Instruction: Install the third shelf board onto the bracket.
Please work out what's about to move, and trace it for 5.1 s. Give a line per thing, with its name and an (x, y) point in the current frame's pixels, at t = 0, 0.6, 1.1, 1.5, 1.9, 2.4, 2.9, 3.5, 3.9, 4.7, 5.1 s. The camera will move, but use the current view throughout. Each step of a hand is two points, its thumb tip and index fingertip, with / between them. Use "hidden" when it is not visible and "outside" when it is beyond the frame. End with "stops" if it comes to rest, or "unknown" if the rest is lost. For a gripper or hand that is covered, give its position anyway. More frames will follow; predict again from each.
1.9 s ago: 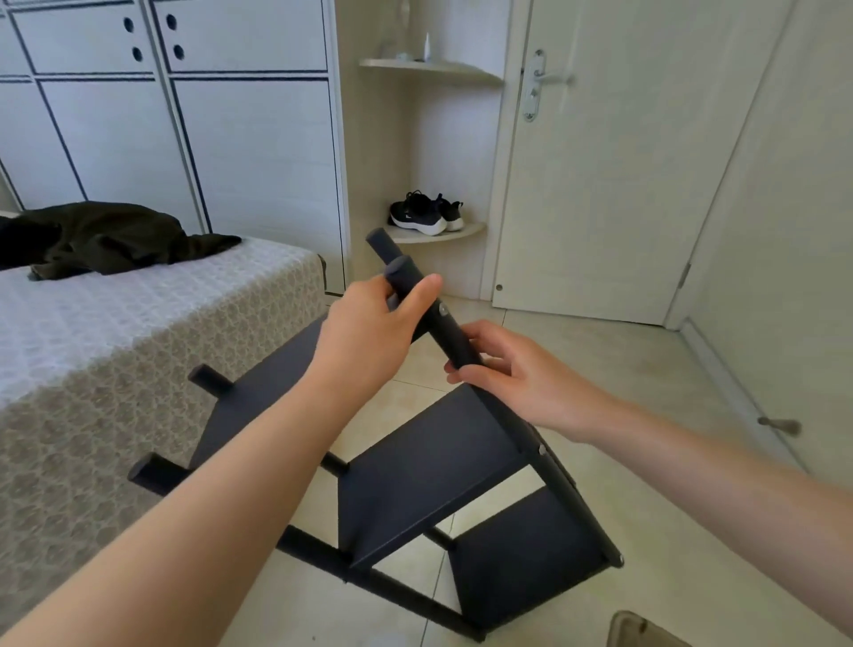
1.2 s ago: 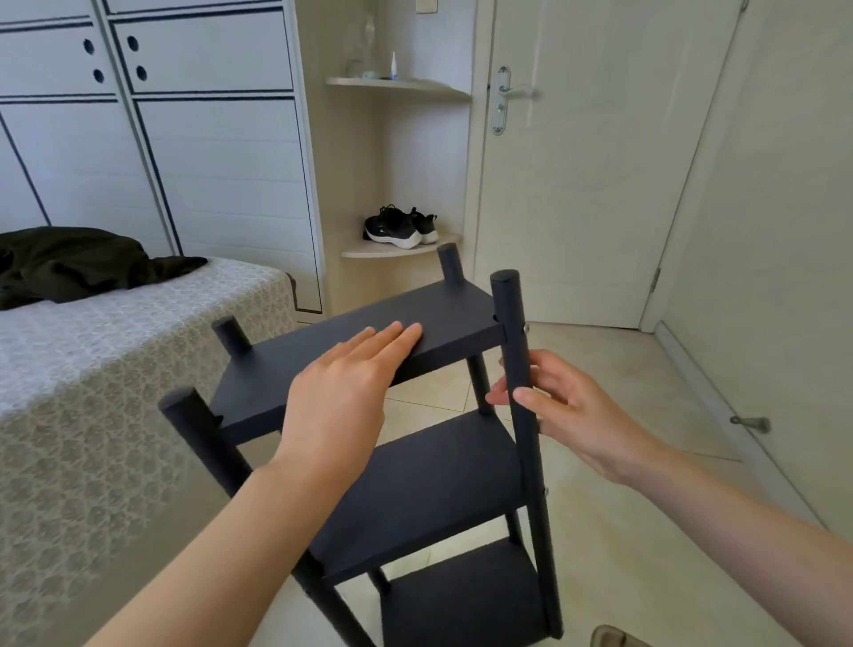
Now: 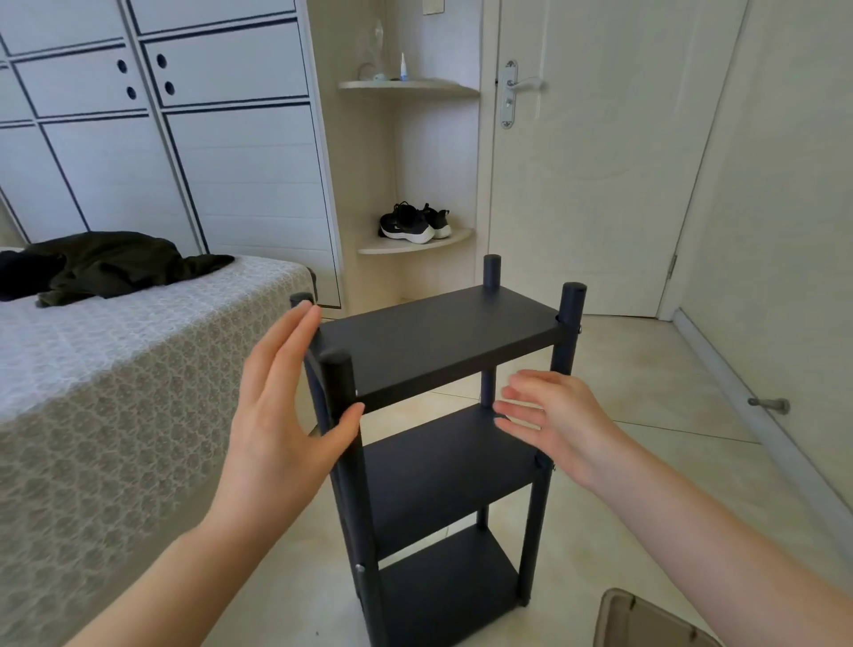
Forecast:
black three-tier shelf rack: (440, 467) (443, 470) (489, 456) (507, 458) (508, 462) (523, 459) (517, 461) (510, 454) (514, 456) stops
left hand: (355, 409)/(317, 306) (372, 433)/(336, 382) (515, 426)/(499, 430) (570, 429)/(540, 411) (552, 431)/(553, 416) (555, 428)/(554, 424) (551, 425)/(549, 406) (546, 428)/(540, 410) (548, 428)/(546, 412) (552, 429)/(546, 411) (551, 431)/(548, 419)
right hand: (504, 380)/(508, 376) (469, 351)/(457, 357) (533, 340)/(516, 345) (555, 364)/(536, 374) (555, 362)/(551, 367) (611, 422)/(591, 424) (620, 638)/outside outside outside outside outside

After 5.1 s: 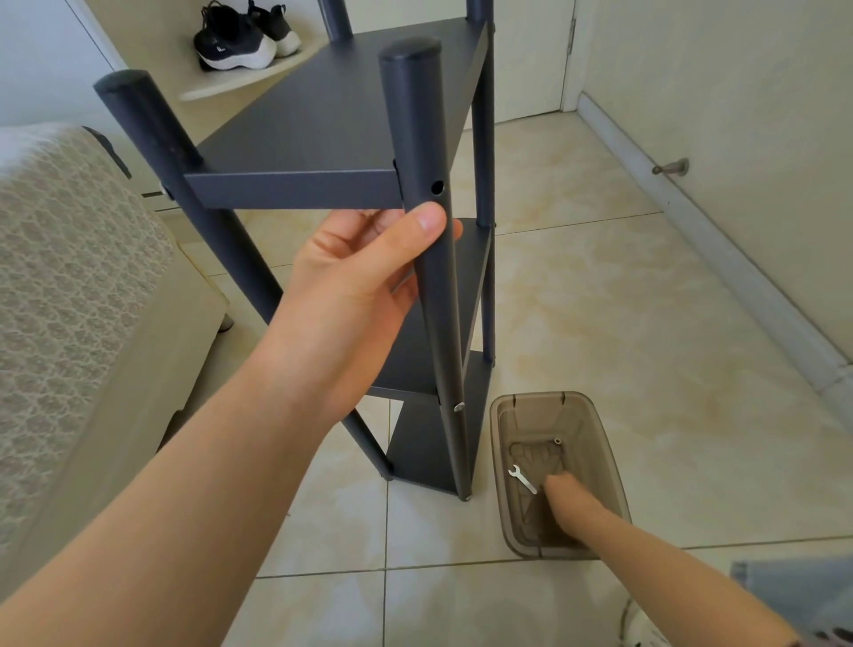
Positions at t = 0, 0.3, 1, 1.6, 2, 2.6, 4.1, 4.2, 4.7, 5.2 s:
black three-tier shelf rack: (409, 277) (408, 277) (391, 289) (401, 290) (405, 291) (398, 286) (396, 281) (398, 283) (395, 285) (391, 281)
long silver bolt: hidden hidden hidden (400, 249) (436, 162) (416, 153) (409, 145) stops
left hand: (428, 220)/(428, 210) (428, 221)/(426, 213) (423, 225)/(418, 216) (387, 180)/(429, 232) (360, 154)/(421, 199) (360, 151)/(397, 187) (367, 152)/(410, 182) (366, 151)/(408, 184) (368, 153)/(410, 167) (405, 191)/(419, 257)
right hand: (558, 501)/(550, 492) (555, 503)/(547, 496) (510, 420)/(501, 428) (458, 280)/(431, 297) (491, 225)/(456, 225) (464, 225)/(430, 224) (430, 193)/(442, 184) (430, 192)/(445, 185) (419, 183)/(433, 120) (413, 194)/(399, 115)

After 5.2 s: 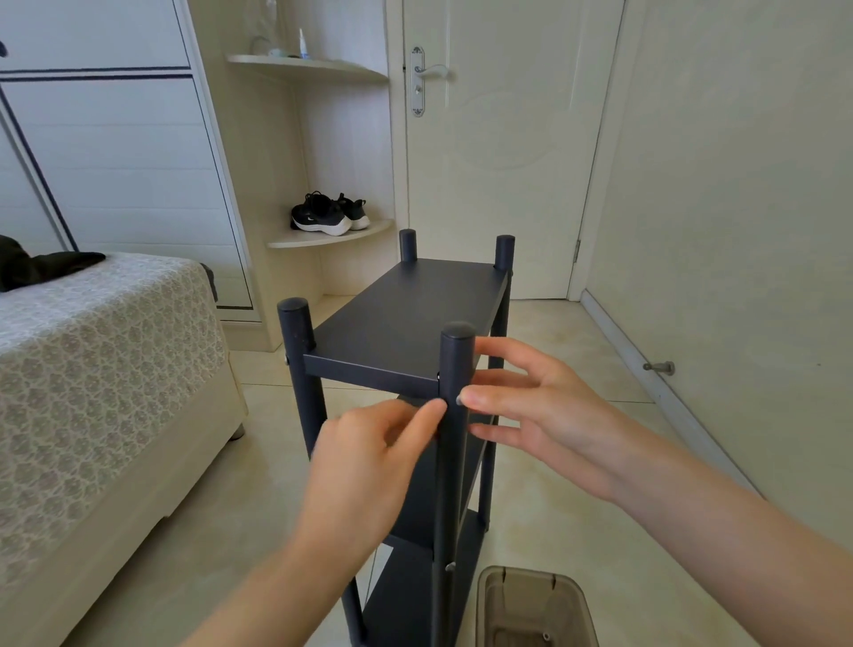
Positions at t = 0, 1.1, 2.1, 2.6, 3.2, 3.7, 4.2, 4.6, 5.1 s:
black three-tier shelf rack: (426, 454) (431, 452) (434, 454) (447, 446) (453, 444) (457, 444) (451, 448) (438, 456) (426, 459)
left hand: (448, 400)/(446, 436) (470, 392)/(449, 340) (468, 388)/(440, 358) (466, 382)/(439, 363) (466, 381)/(435, 377) (468, 383)/(437, 377) (469, 381)/(439, 375) (465, 384)/(439, 366) (466, 386)/(441, 356)
right hand: (452, 401)/(451, 351) (452, 357)/(443, 354) (522, 517)/(519, 520) (529, 619)/(531, 627) (535, 644)/(525, 629) (546, 639)/(537, 630) (546, 626)/(539, 625) (560, 572)/(554, 581) (488, 506)/(487, 509)

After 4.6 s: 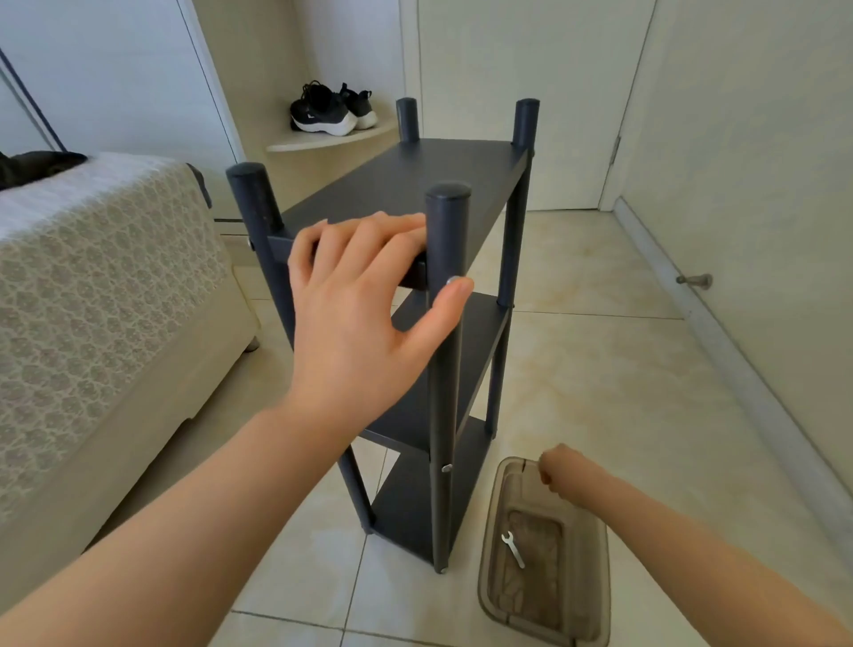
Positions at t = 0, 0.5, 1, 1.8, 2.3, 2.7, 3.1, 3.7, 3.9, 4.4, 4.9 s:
black three-tier shelf rack: (424, 354) (409, 355) (383, 354) (322, 354) (280, 350) (208, 362) (174, 385) (159, 405) (157, 409) (200, 419) (175, 439)
left hand: (455, 267)/(428, 251) (455, 268)/(431, 239) (412, 248)/(399, 222) (288, 208)/(294, 193) (184, 215)/(192, 195) (100, 221)/(120, 227) (42, 261)/(20, 236) (13, 290)/outside (11, 296)/outside (35, 340)/(36, 327) outside
right hand: (563, 475)/(557, 482) (488, 410)/(486, 414) (438, 322)/(425, 336) (344, 301)/(326, 317) (276, 298)/(261, 318) (237, 296)/(230, 312) (191, 313)/(195, 325) (179, 327)/(185, 332) (178, 325)/(179, 333) (190, 345)/(198, 349) (152, 378)/(161, 376)

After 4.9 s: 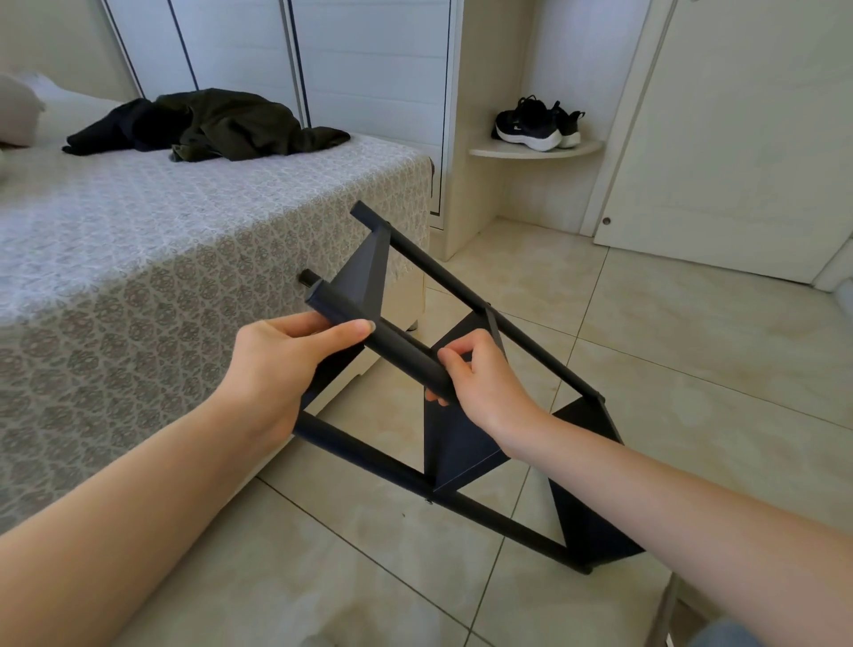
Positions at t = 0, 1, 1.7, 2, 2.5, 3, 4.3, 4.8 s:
black three-tier shelf rack: (464, 411) (500, 428) (542, 443) (531, 436) (505, 441) (495, 455) (488, 450) (487, 452)
long silver bolt: hidden (454, 326) (477, 349) (450, 389) (395, 470) (389, 526) (388, 551) (388, 549)
left hand: (373, 327)/(368, 318) (450, 325)/(449, 303) (473, 347)/(466, 332) (447, 388)/(433, 359) (393, 474)/(392, 447) (385, 527)/(383, 507) (389, 549)/(407, 494) (390, 552)/(403, 477)
right hand: (441, 349)/(441, 348) (508, 353)/(505, 356) (533, 372)/(529, 372) (516, 392)/(515, 391) (461, 449)/(465, 450) (451, 496)/(455, 498) (416, 451)/(417, 452) (392, 403)/(397, 401)

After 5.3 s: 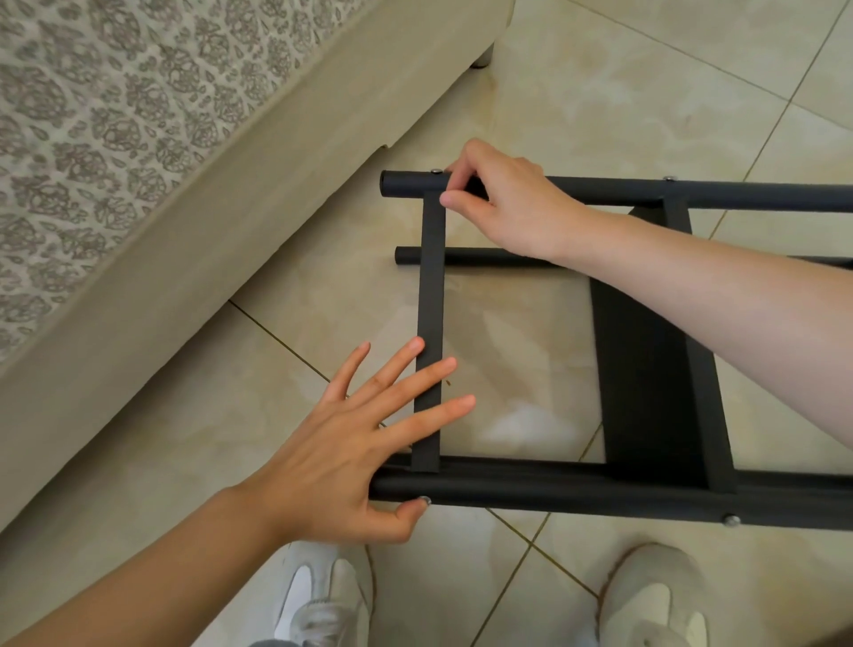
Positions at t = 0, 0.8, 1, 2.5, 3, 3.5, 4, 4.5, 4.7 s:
left hand: (425, 494)/(473, 384) (427, 488)/(460, 393) (428, 489)/(462, 390) (428, 490)/(459, 393) (427, 494)/(461, 394) stops
right hand: (444, 192)/(455, 193) (495, 330)/(501, 328) (476, 422)/(473, 419) (430, 459)/(421, 470) (426, 457)/(417, 468) (420, 460)/(415, 467) (432, 465)/(415, 470) (437, 464)/(432, 469) (437, 466)/(431, 474)

